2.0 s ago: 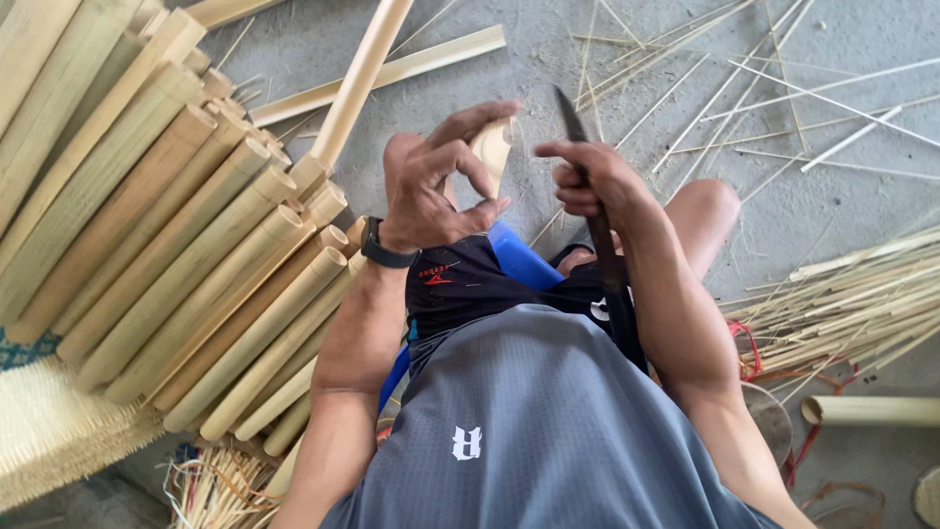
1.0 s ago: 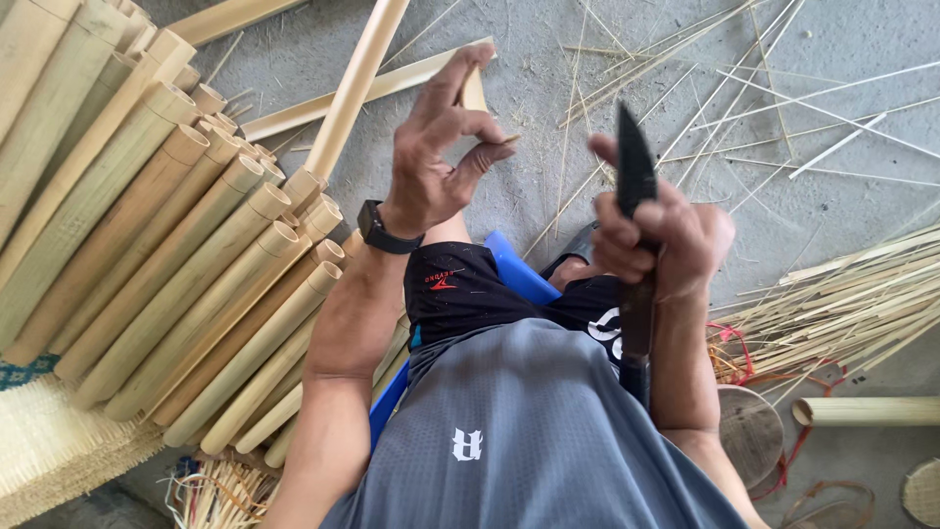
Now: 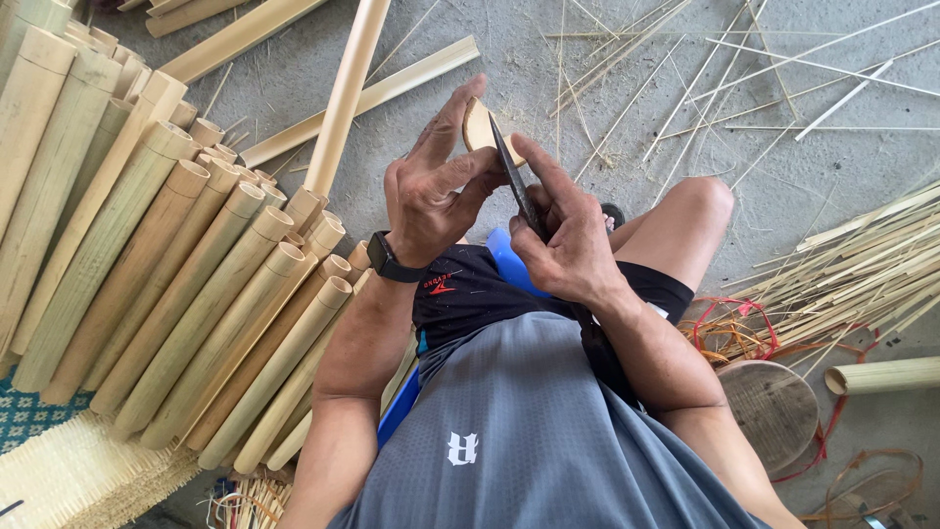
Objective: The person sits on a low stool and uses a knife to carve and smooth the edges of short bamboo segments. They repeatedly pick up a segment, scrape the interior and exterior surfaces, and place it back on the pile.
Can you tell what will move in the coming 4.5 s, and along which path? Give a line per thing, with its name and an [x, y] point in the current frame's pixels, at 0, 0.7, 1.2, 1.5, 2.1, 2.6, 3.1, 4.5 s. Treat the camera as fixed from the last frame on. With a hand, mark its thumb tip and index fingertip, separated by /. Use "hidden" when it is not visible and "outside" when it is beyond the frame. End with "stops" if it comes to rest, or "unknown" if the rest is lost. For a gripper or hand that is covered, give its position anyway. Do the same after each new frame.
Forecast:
dark knife with long black handle: [549, 250] [543, 240] [534, 246] [534, 247] [535, 240] [528, 250] stops
split pale bamboo segment: [486, 132] [478, 133] [477, 146] [479, 145] [475, 149] [474, 152] [476, 152] [487, 150]
left hand: [510, 172]/[502, 156] [508, 181]/[496, 160] [502, 183]/[492, 164] [499, 183]/[489, 162] [490, 187]/[480, 163] [485, 184]/[484, 164] [486, 183]/[485, 170] [489, 191]/[481, 175]
right hand: [521, 222]/[522, 134] [520, 215]/[513, 137] [522, 234]/[524, 135] [514, 228]/[521, 128] [503, 195]/[505, 120] [511, 232]/[522, 125] [509, 237]/[523, 129] [508, 226]/[517, 124]

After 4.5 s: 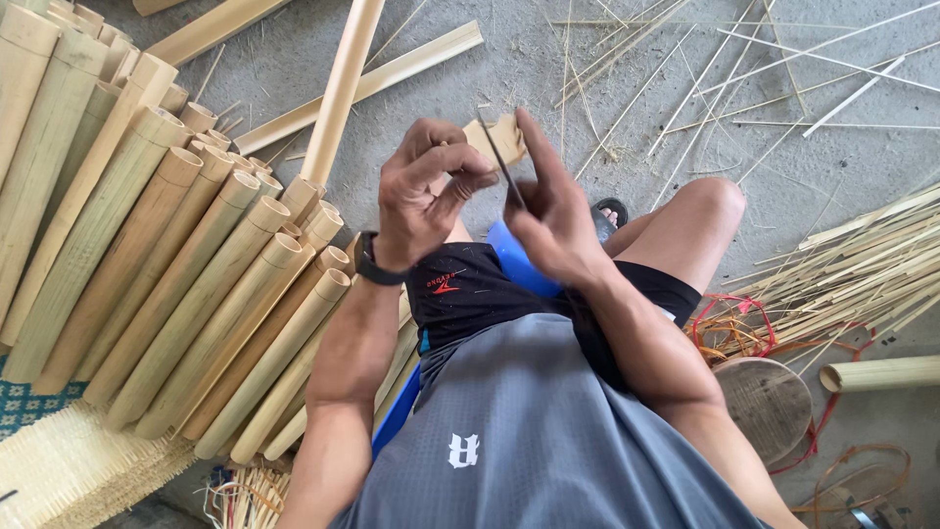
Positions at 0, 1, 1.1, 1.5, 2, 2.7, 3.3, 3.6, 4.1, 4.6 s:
dark knife with long black handle: [539, 242] [545, 270] [538, 244] [552, 250] [542, 252] [549, 235] [538, 246] [545, 261] [542, 242] [537, 246]
left hand: [498, 186]/[491, 169] [491, 196]/[494, 183] [497, 189]/[491, 178] [498, 174]/[490, 162] [505, 177]/[500, 163] [489, 168]/[481, 161] [498, 174]/[494, 163] [497, 193]/[492, 186] [486, 168]/[473, 160] [494, 177]/[484, 168]
right hand: [516, 221]/[527, 114] [527, 249]/[544, 128] [515, 218]/[530, 116] [538, 236]/[558, 122] [520, 228]/[555, 111] [529, 207]/[537, 114] [520, 229]/[550, 109] [526, 245]/[552, 114] [520, 215]/[533, 103] [520, 229]/[548, 107]

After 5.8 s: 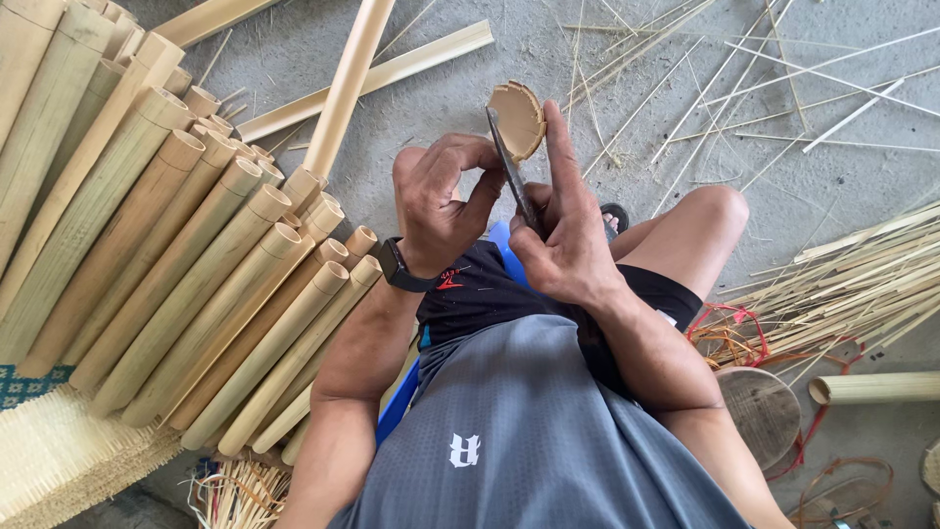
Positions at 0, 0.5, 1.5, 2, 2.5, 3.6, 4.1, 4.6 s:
dark knife with long black handle: [546, 242] [539, 245] [569, 250] [610, 248] [602, 264] [603, 262] [613, 272] [612, 245]
split pale bamboo segment: [515, 121] [511, 127] hidden hidden [673, 58] hidden hidden hidden
whole bamboo tube: [182, 294] [182, 294] [182, 294] [182, 294] [182, 294] [185, 272] [168, 126] hidden
right hand: [525, 224]/[566, 105] [522, 229]/[553, 106] [537, 171]/[561, 118] [587, 173]/[608, 142] [562, 201]/[570, 187] [552, 212]/[554, 217] [570, 216]/[571, 223] [585, 193]/[572, 154]

